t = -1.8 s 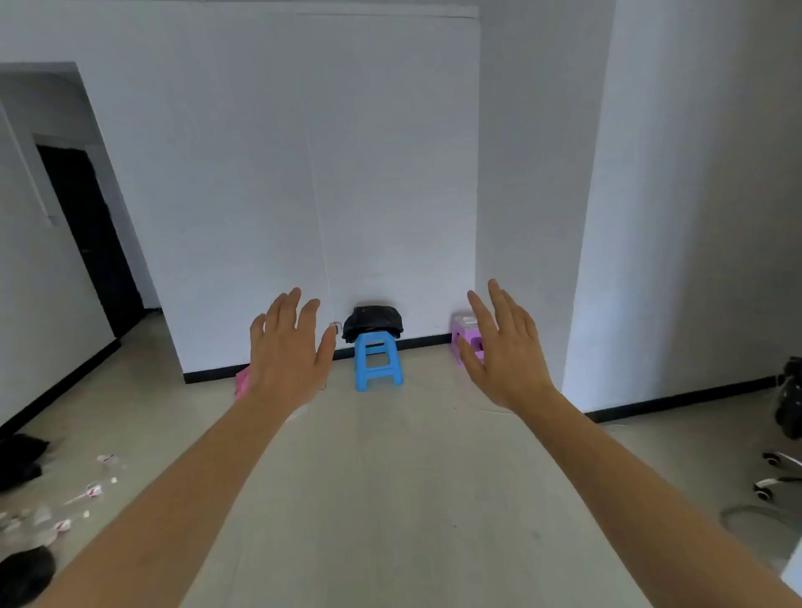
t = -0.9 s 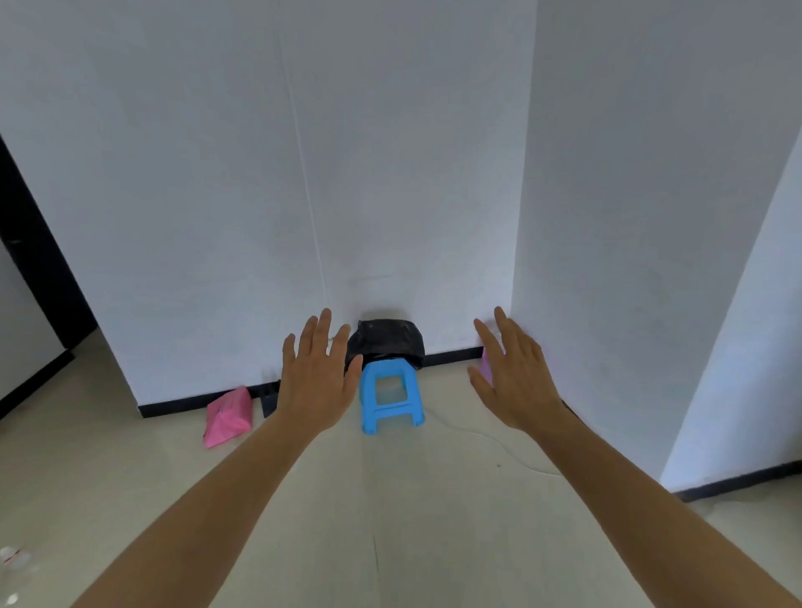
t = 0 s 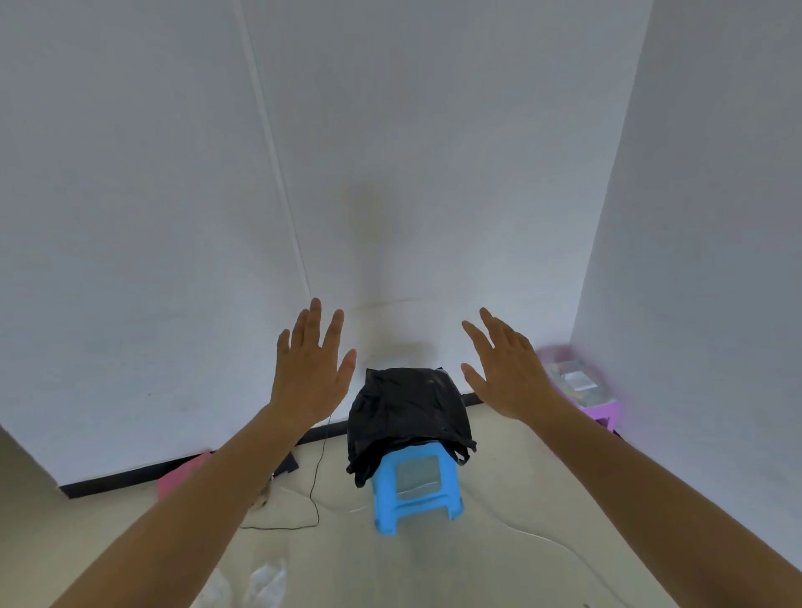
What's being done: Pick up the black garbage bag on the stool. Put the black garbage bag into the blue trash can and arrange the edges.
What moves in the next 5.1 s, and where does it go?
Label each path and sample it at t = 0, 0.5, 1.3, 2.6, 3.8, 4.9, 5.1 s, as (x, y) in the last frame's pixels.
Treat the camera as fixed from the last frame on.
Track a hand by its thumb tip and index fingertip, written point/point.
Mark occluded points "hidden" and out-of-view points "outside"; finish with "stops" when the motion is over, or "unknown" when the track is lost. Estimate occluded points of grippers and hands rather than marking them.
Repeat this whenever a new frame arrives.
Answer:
black garbage bag: (407, 411) (407, 411) (407, 402) (708, 509) hidden hidden hidden
left hand: (352, 350)/(336, 308) (389, 334)/(379, 315) (375, 444)/(373, 441) (689, 419)/(691, 418) unknown
right hand: (465, 364)/(470, 322) (460, 337)/(461, 318) (443, 432)/(446, 430) outside unknown

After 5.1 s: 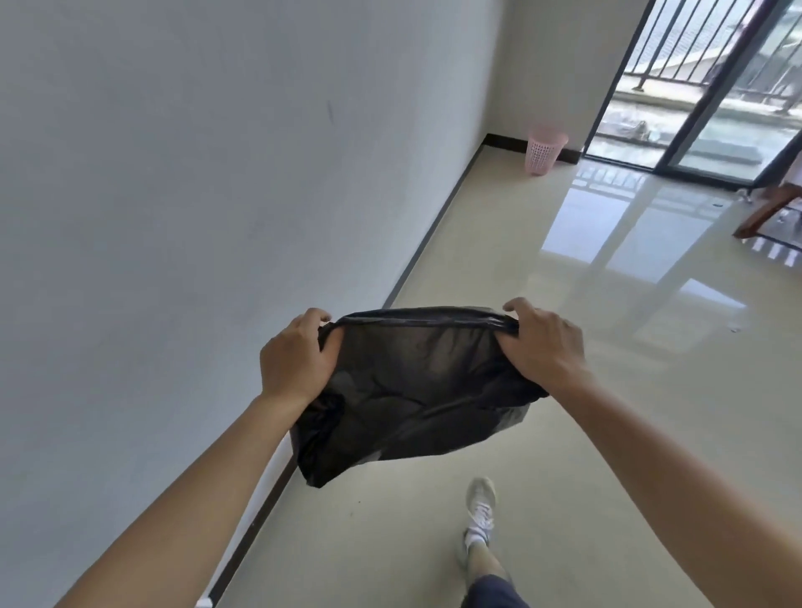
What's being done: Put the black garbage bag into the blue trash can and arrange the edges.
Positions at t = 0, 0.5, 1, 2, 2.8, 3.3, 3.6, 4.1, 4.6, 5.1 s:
black garbage bag: (414, 386) (410, 326) (383, 347) (381, 380) (381, 389) (375, 384) (373, 383) (370, 384) (374, 382) (381, 378)
left hand: (337, 324)/(329, 319) (354, 329)/(348, 322) (348, 358)/(347, 356) (370, 367)/(372, 360) (362, 380)/(364, 374) (343, 378)/(334, 376) (349, 382)/(342, 376) (328, 393)/(336, 383) (350, 361)/(348, 355) (347, 378)/(354, 353)
right hand: (501, 325)/(507, 304) (441, 277)/(452, 285) (405, 321)/(407, 330) (397, 378)/(398, 381) (392, 380)/(389, 373) (381, 356)/(386, 358) (393, 358)/(381, 351) (371, 357)/(360, 344) (376, 355)/(360, 341) (388, 349)/(396, 353)

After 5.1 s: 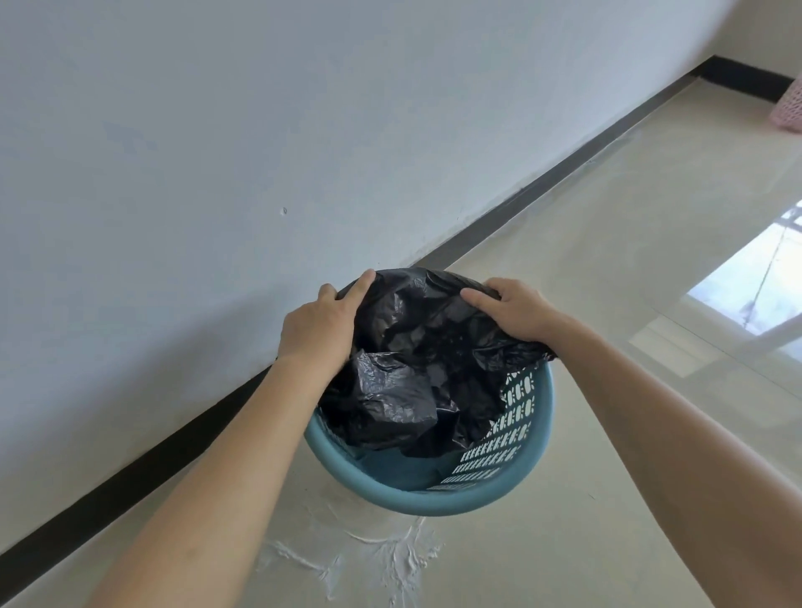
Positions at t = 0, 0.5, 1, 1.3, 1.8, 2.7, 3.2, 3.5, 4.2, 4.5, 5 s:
black garbage bag: (420, 361) (409, 348) (406, 339) (412, 341) (416, 292) (425, 301) (439, 300) (433, 300) (439, 309) (431, 310) (422, 305)
blue perforated plastic trash can: (429, 395) (411, 379) (399, 376) (398, 368) (403, 334) (412, 329) (423, 326) (421, 323) (425, 327) (421, 326) (416, 322)
left hand: (326, 323)/(369, 263) (340, 308)/(336, 268) (459, 400)/(414, 366) (491, 410)/(461, 385) (468, 354)/(464, 320) (453, 380)/(431, 381) (489, 370)/(484, 372) (462, 392)/(471, 368) (422, 399)/(436, 393) (427, 412)/(409, 394) (412, 389)/(423, 378)
right hand: (464, 289)/(480, 310) (510, 284)/(524, 314) (494, 298)/(499, 321) (518, 326)/(521, 337) (555, 265)/(545, 301) (505, 349)/(510, 339) (574, 304)/(521, 317) (544, 309)/(531, 316) (533, 299)/(518, 318) (528, 308)/(509, 324) (524, 328)/(523, 333)

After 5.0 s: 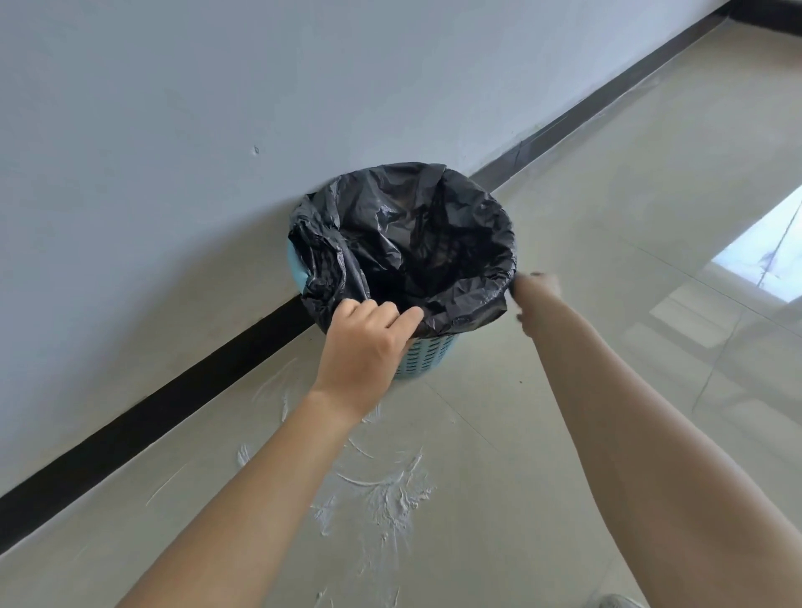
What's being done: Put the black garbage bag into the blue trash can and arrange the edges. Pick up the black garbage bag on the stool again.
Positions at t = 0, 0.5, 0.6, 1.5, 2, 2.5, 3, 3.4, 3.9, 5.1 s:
black garbage bag: (405, 248) (402, 251) (404, 252) (411, 248) (415, 248) (421, 276) (397, 261) (392, 247) (401, 233) (401, 233)
blue perforated plastic trash can: (405, 273) (406, 277) (407, 275) (415, 275) (420, 276) (424, 297) (402, 281) (399, 267) stops
left hand: (392, 328)/(403, 317) (396, 262)/(373, 246) (346, 258)/(318, 230) (308, 270)/(328, 279) (331, 261)/(318, 254) (320, 297)/(292, 262) (316, 261)/(267, 262) (343, 293)/(302, 244) (352, 292)/(346, 261) unknown
right hand: (512, 271)/(514, 278) (501, 249)/(489, 238) (504, 249)/(496, 243) (383, 319)/(357, 316) (339, 303)/(372, 317) (396, 318)/(371, 278) (500, 273)/(506, 221) (479, 266)/(503, 224) (462, 257)/(461, 231) unknown

